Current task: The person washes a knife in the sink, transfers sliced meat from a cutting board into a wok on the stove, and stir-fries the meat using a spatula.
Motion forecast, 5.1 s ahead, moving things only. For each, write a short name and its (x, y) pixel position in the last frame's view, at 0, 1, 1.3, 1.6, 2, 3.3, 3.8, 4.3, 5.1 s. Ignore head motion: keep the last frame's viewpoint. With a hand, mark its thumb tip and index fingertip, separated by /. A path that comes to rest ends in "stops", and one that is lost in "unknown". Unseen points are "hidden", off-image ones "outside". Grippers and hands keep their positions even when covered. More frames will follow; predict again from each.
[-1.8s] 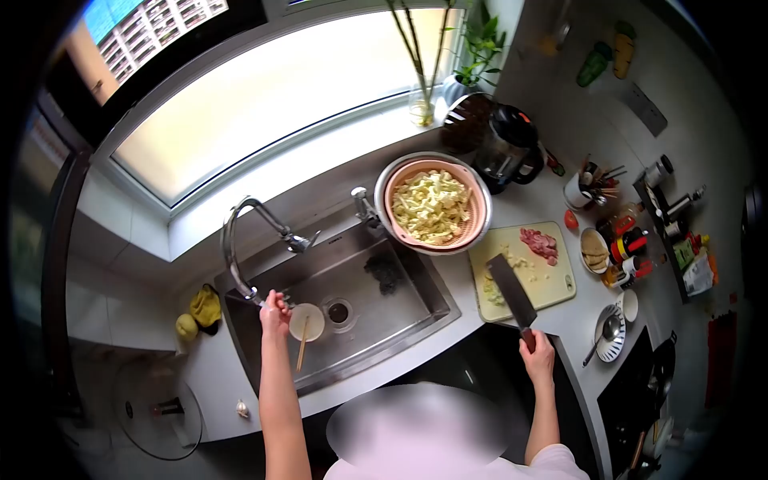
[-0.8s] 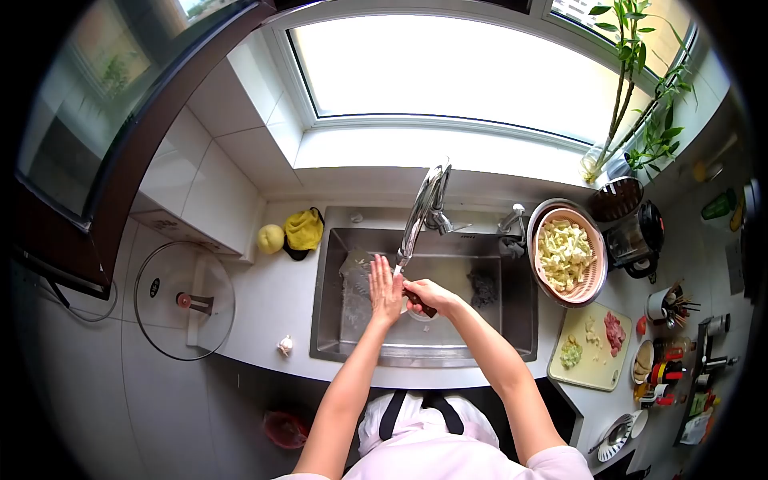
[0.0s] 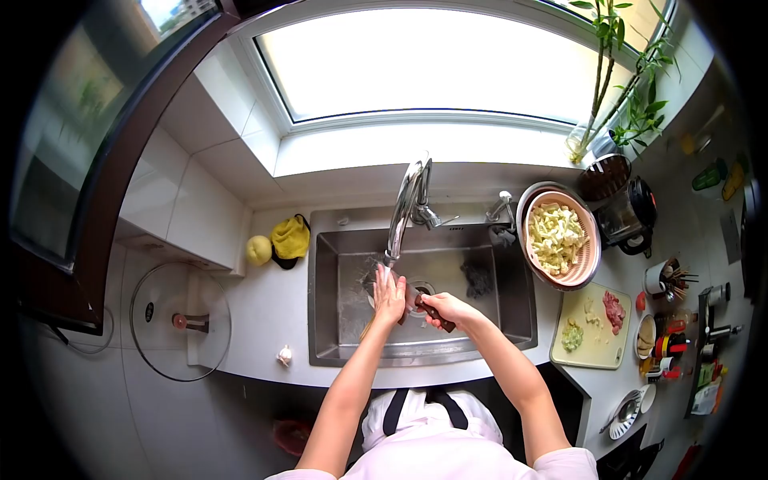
cleaver with wooden handle: (408, 298) (530, 322) (558, 335) (623, 356) (606, 375) (618, 327) (615, 321) (614, 320) (615, 315)
left hand: (401, 277)/(383, 267) (469, 255)/(473, 255) (471, 308)/(463, 302) (594, 331)/(594, 326) (600, 326)/(609, 307) (596, 322)/(593, 320) (537, 308)/(531, 315) (592, 310)/(592, 305) (553, 322)/(551, 320)
right hand: (423, 295)/(418, 311) (537, 353)/(531, 363) (568, 368)/(559, 365) (622, 392)/(621, 384) (608, 398)/(614, 392) (621, 353)/(621, 354) (619, 348)/(620, 349) (619, 347)/(621, 349) (621, 341)/(622, 341)

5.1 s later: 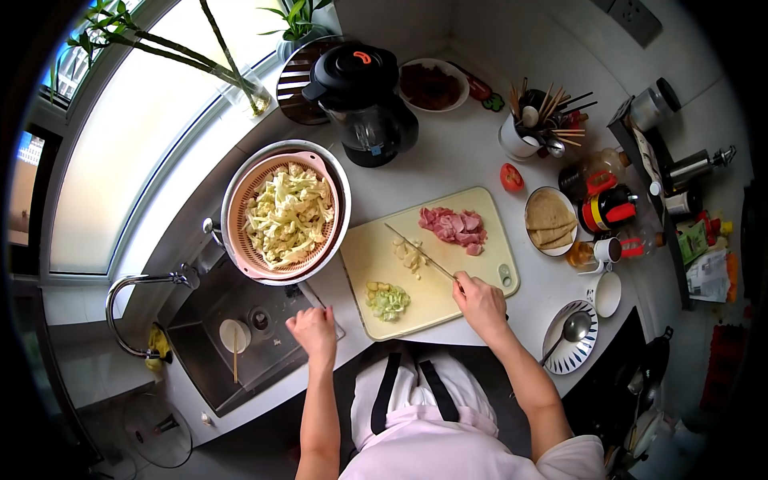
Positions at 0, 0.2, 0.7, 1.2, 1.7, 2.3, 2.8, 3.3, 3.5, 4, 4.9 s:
cleaver with wooden handle: (424, 254) (422, 251) (417, 250) (413, 257) (418, 266) (413, 267) (434, 281) (464, 290) (464, 289) (478, 277) (478, 277)
left hand: (329, 311)/(324, 312) (389, 281)/(368, 242) (410, 263)/(404, 249) (403, 264)/(400, 256) (401, 272)/(398, 266) (405, 271)/(405, 265) (365, 268)/(362, 259) (400, 290)/(392, 265) (384, 309)/(379, 287) (510, 424)/(522, 411) (598, 467)/(596, 452)
right hand: (457, 285)/(463, 283) (457, 280)/(462, 278) (448, 273)/(454, 272) (445, 279)/(451, 277) (455, 292)/(461, 294) (442, 290)/(450, 292) (468, 302)/(475, 302) (506, 299)/(499, 280) (505, 298)/(499, 285) (565, 434)/(572, 421) (640, 449)/(645, 442)

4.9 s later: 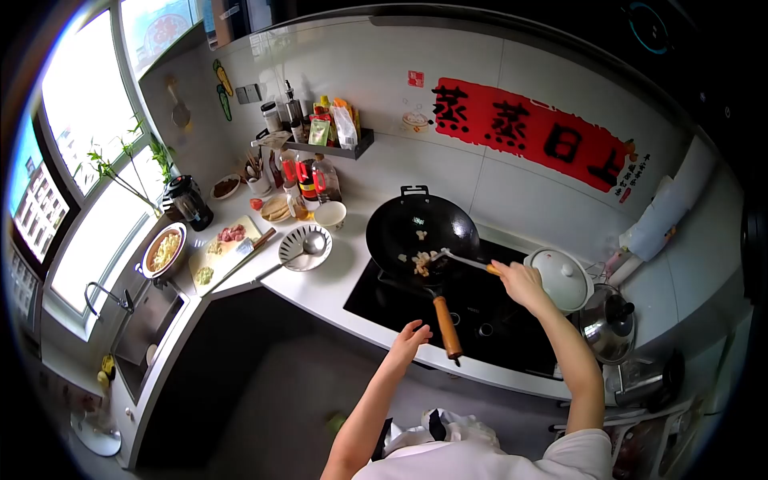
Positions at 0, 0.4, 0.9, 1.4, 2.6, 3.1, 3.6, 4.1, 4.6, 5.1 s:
black wok with wooden handle: (422, 240) (423, 239) (423, 240) (422, 240) (427, 242) (429, 242) (433, 243) (435, 242) (443, 239) (442, 246)
metal spatula with wooden handle: (466, 260) (451, 242) (475, 251) (454, 277) (440, 278) (434, 277) (446, 279) (438, 251) (481, 245) (458, 235)
small browned pork fat pieces: (422, 262) (417, 242) (428, 255) (425, 257) (433, 259) (434, 260) (435, 258) (426, 260) (449, 257) (434, 255)
left hand: (427, 326)/(422, 321) (444, 326)/(457, 331) (449, 331)/(456, 333) (439, 326)/(459, 333) (440, 326)/(453, 323) (439, 329)/(452, 324) (438, 328)/(452, 330) (438, 327)/(452, 322) (466, 306)/(468, 314) (461, 326)/(472, 329)
right hand: (504, 275)/(494, 261) (478, 255)/(475, 252) (512, 274)/(505, 259) (496, 308)/(492, 291) (498, 307)/(491, 291) (493, 307)/(485, 289) (493, 304)/(488, 288) (474, 269)/(470, 258) (529, 253)/(522, 251) (493, 246)/(496, 254)

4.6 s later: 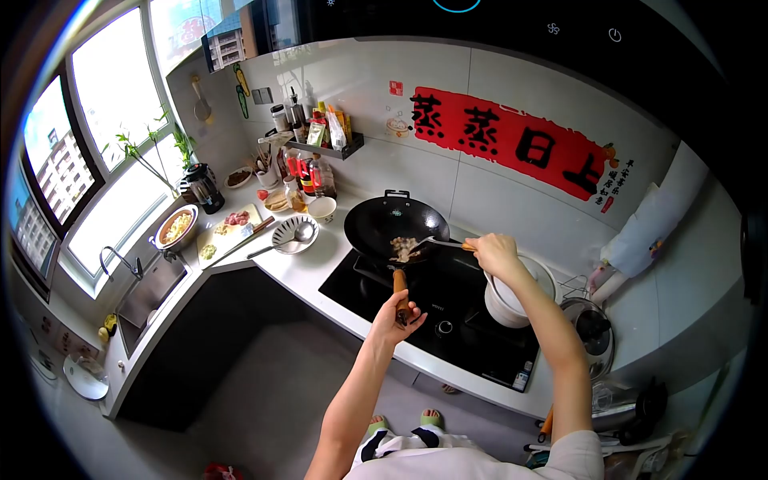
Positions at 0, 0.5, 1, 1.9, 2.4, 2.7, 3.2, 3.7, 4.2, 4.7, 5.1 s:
metal spatula with wooden handle: (442, 242) (425, 232) (444, 236) (432, 245) (421, 244) (420, 242) (416, 247) (416, 241) (416, 248) (429, 246) (422, 250)
left hand: (405, 291)/(406, 299) (402, 310)/(414, 316) (307, 365)/(317, 361) (390, 317)/(394, 321) (386, 318)/(393, 322) (380, 317)/(392, 319) (380, 321)/(393, 320) (378, 323)/(391, 322) (375, 323)/(389, 322) (373, 326)/(383, 320) (366, 329)/(381, 323)
right hand: (476, 249)/(471, 247) (444, 240)/(450, 250) (470, 262)/(468, 246) (440, 270)/(444, 260) (434, 264)/(435, 254) (434, 265)/(435, 254) (433, 265)/(433, 255) (434, 263)/(434, 254) (435, 274)/(435, 262) (447, 278)/(448, 262) (441, 283)/(439, 267)

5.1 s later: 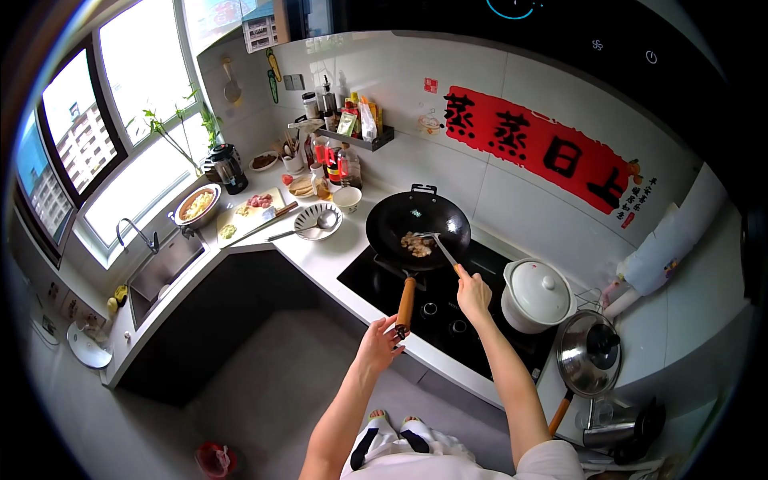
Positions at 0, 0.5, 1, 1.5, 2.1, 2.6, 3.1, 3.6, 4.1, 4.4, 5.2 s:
cleaver with wooden handle: (270, 214) (270, 214) (270, 214) (270, 214) (270, 214) (270, 214) (270, 214) (277, 190) (279, 196) (273, 197) (264, 183)
metal spatula with wooden handle: (443, 248) (444, 249) (455, 263) (444, 266) (437, 254) stops
left hand: (384, 320)/(399, 316) (380, 318)/(396, 314) (381, 309)/(397, 307) (364, 312)/(379, 310) (296, 295)/(308, 295) (247, 264)/(254, 263) (227, 230)/(227, 229) (246, 209)/(247, 202) (249, 202)/(245, 193) (261, 200)/(251, 191) (268, 180)/(260, 172)
right hand: (461, 282)/(460, 266) (462, 284)/(460, 268) (472, 286)/(463, 274) (451, 295)/(448, 279) (396, 271)/(405, 260) (261, 228)/(262, 220) (277, 213)/(272, 208) (277, 196)/(283, 197) (280, 203)/(286, 206) (274, 203)/(280, 206) (263, 196)/(263, 198)

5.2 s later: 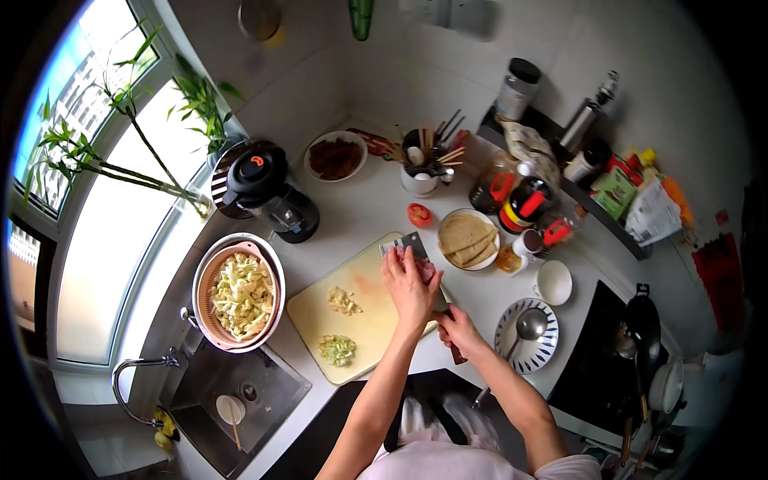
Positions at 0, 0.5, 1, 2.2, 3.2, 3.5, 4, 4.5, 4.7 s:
cleaver with wooden handle: (420, 274) (644, 348) (648, 364) (397, 302) (425, 331) stops
pile of sliced raw meat: (420, 269) (638, 334) (624, 359) (617, 354) (617, 354) (629, 369) (626, 364) (630, 360) (630, 357)
black wok with wooden handle: (640, 336) (640, 336) (640, 336) (640, 336) (632, 349) (638, 350) (638, 355) (639, 357) (642, 361)
metal spatula with wooden handle: (634, 362) (634, 362) (634, 362) (634, 362) (635, 363) (651, 368) (636, 372) (645, 370) (647, 366)
small browned pork fat pieces: (622, 337) (622, 337) (622, 337) (622, 337) (622, 337) (630, 350) (626, 347) hidden hidden
left hand: (438, 273)/(409, 249) (647, 356)/(657, 330) (626, 371)/(627, 366) (377, 409)/(375, 403) (629, 440)/(627, 438) (646, 433)/(644, 432) (642, 441)/(640, 438) stops
right hand: (434, 314)/(436, 318) (636, 375)/(633, 378) (643, 385)/(643, 386) (403, 326)/(415, 317) (648, 403)/(651, 391) (669, 403)/(668, 397) (653, 409)/(653, 401) (664, 400)/(663, 395) (663, 399)/(661, 395)

